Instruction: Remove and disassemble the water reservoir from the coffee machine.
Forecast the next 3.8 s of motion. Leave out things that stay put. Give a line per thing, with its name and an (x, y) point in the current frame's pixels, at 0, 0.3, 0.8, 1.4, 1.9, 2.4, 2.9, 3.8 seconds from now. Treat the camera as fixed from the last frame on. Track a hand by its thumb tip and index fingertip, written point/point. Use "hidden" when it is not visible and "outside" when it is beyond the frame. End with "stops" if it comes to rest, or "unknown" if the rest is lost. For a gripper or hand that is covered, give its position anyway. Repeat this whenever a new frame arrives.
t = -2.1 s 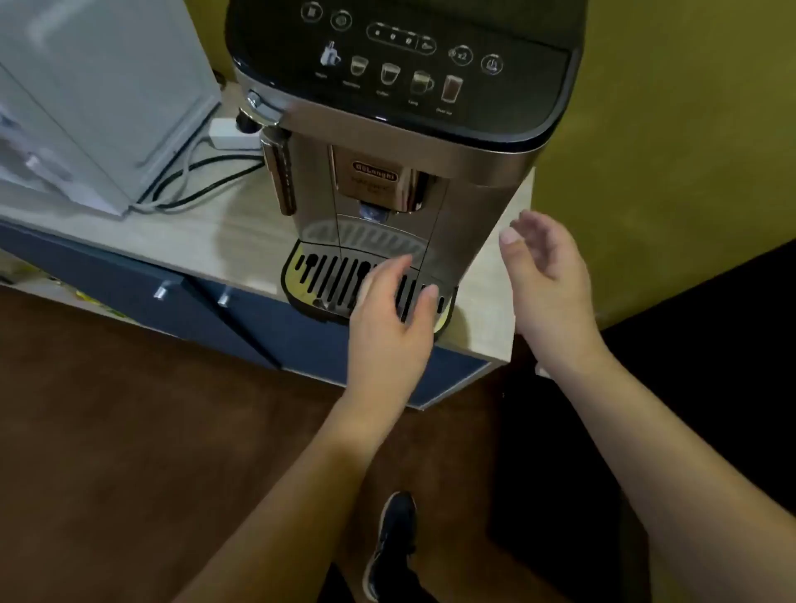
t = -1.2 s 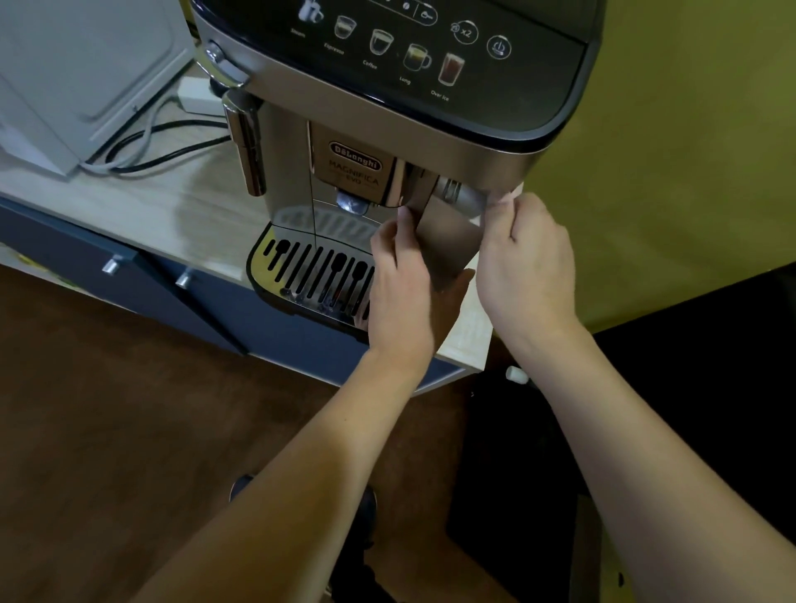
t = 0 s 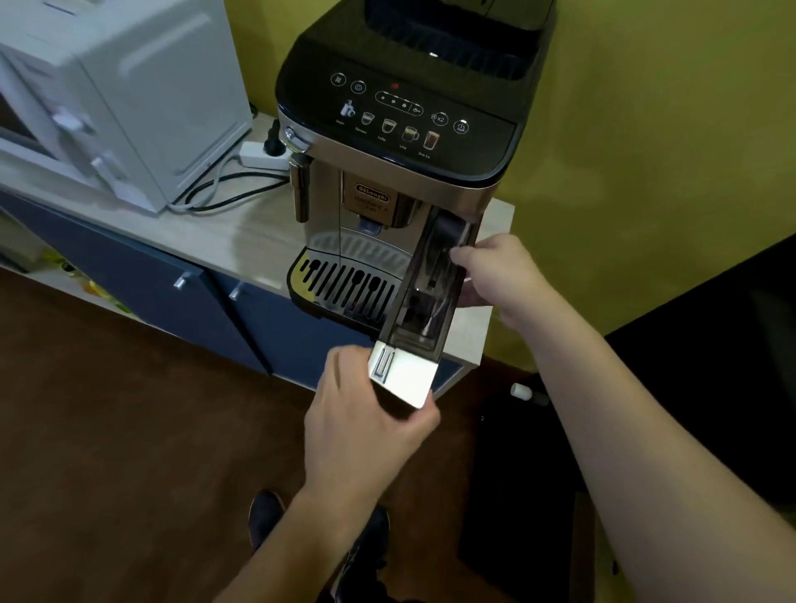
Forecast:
water reservoir with silver front: (419, 317) (420, 344) (537, 268) (507, 243) (531, 229) (500, 263) stops
clear plastic reservoir lid: (430, 276) (436, 318) (564, 233) (530, 210) (546, 194) (548, 177) outside (226, 165)
left hand: (435, 397)/(390, 363) (421, 474)/(372, 424) (556, 368)/(502, 319) (528, 304)/(487, 278) (562, 237)/(533, 205) (539, 200)/(528, 200) outside (200, 182)/(200, 189)
right hand: (452, 251)/(451, 263) (460, 308)/(452, 314) (574, 233)/(569, 235) (542, 213)/(541, 216) (546, 208)/(542, 214) (551, 183)/(553, 210) outside (234, 190)/(227, 195)

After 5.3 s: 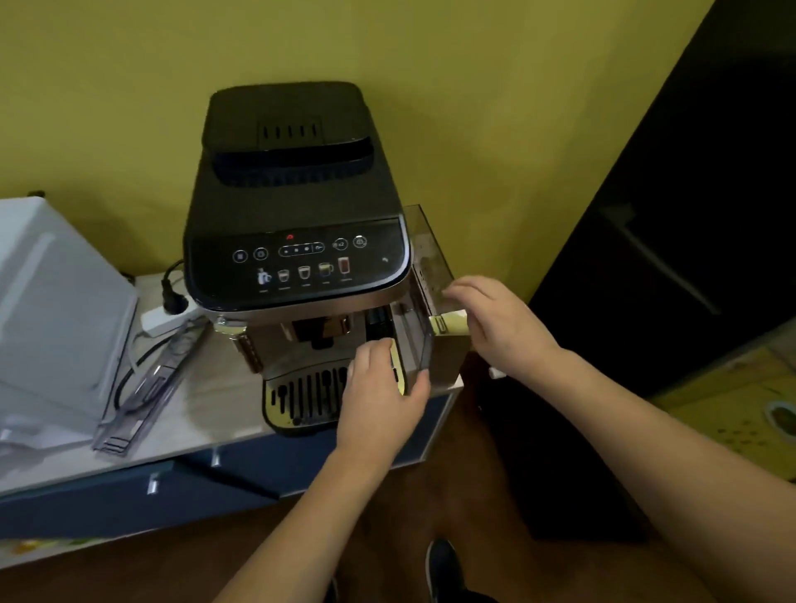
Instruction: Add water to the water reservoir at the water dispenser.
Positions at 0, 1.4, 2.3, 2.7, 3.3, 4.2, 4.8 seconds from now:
water reservoir with silver front: (435, 305) (587, 462) (772, 481) (782, 474) (793, 466) outside outside
left hand: (424, 363)/(388, 327) (677, 536)/(602, 455) outside outside outside outside outside
right hand: (476, 319)/(450, 295) (627, 504)/(617, 410) outside outside outside outside outside

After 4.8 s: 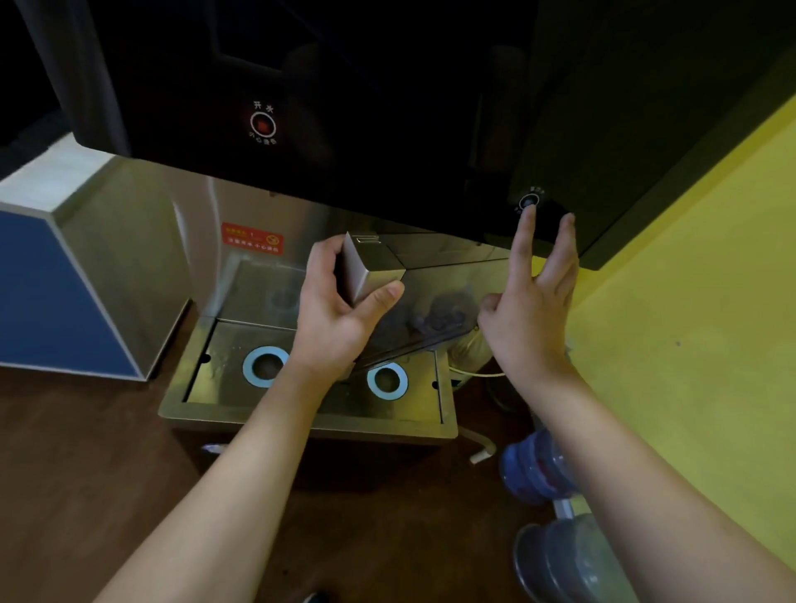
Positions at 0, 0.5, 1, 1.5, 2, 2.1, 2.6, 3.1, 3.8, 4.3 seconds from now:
water reservoir with silver front: (425, 296) (425, 290) (422, 291) (422, 294) (423, 296) (423, 297) (424, 298) (386, 313) outside outside
left hand: (400, 284)/(360, 248) (402, 282)/(363, 242) (400, 279)/(359, 241) (400, 281)/(359, 243) (401, 285)/(358, 245) (402, 286)/(360, 245) (402, 288)/(362, 249) (356, 311)/(320, 273) outside outside
right hand: (496, 291)/(533, 213) (494, 288)/(541, 211) (490, 288)/(538, 209) (490, 290)/(540, 211) (492, 291)/(542, 211) (493, 291)/(542, 211) (493, 290)/(540, 209) (416, 339)/(422, 286) outside outside

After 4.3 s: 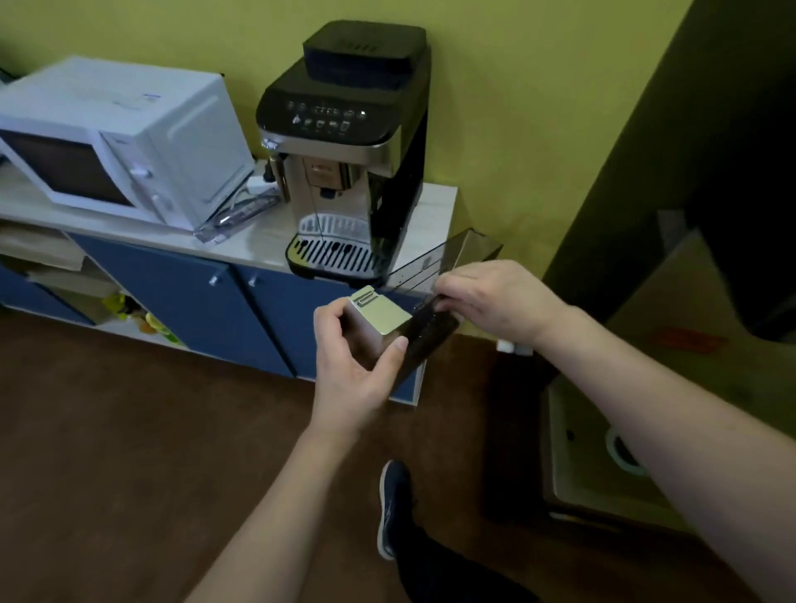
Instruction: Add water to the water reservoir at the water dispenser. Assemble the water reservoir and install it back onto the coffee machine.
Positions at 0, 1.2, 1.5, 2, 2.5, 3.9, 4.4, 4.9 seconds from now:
water reservoir with silver front: (417, 307) (426, 208) stops
clear plastic reservoir lid: (239, 214) (239, 214) (239, 214) (234, 204) (226, 144) (443, 164) (433, 164) (434, 164)
left hand: (402, 342)/(364, 307) (365, 240)/(348, 214) (212, 205)/(205, 191) (209, 220)/(199, 210) (208, 180)/(200, 176) (448, 184)/(422, 176) (436, 185)/(415, 185) (439, 184)/(410, 179)
right hand: (439, 301)/(443, 299) (389, 192)/(383, 179) (266, 220)/(258, 221) (239, 215)/(242, 221) (203, 142)/(206, 143) (450, 163)/(450, 179) (443, 172)/(450, 169) (443, 172)/(447, 174)

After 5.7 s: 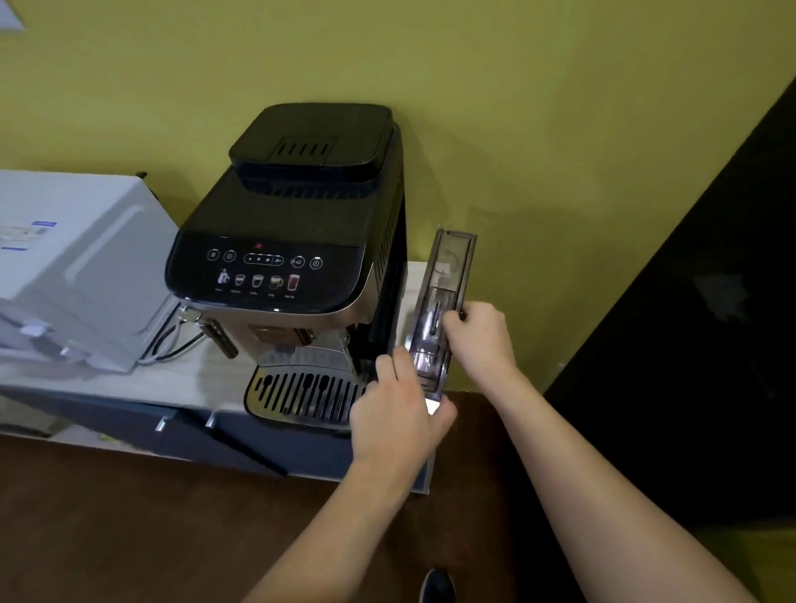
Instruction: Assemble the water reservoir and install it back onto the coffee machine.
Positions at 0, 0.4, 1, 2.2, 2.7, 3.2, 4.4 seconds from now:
water reservoir with silver front: (435, 326) (414, 392) (343, 443) (352, 361) (351, 380) (350, 382) (369, 324)
clear plastic reservoir lid: (439, 311) (402, 398) (318, 463) (347, 341) (344, 353) (338, 355) hidden
left hand: (447, 388)/(402, 342) (377, 534)/(327, 456) (322, 564)/(274, 516) (361, 375)/(318, 366) (348, 373)/(319, 360) (336, 413)/(355, 374) (351, 366)/(357, 322)
right hand: (452, 314)/(457, 334) (421, 407)/(407, 446) (339, 448)/(346, 479) (387, 322)/(373, 311) (350, 445)/(363, 396) (348, 435)/(365, 390) (375, 343)/(380, 315)

